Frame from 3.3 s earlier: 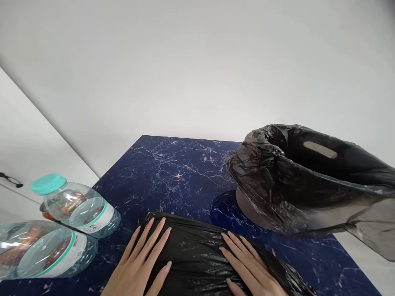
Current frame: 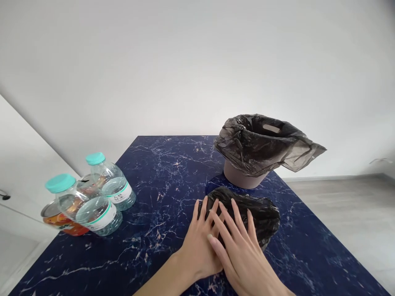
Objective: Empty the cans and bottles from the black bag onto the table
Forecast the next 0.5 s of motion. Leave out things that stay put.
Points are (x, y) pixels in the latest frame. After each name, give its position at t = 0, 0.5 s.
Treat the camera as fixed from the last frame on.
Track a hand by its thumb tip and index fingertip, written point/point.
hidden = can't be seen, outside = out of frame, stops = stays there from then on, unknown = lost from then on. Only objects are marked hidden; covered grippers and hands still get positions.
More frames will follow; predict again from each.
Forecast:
loose black plastic bag: (242, 218) (250, 226)
left hand: (232, 248)/(235, 211) (205, 250)/(213, 221)
right hand: (212, 241)/(210, 209) (233, 223)/(229, 201)

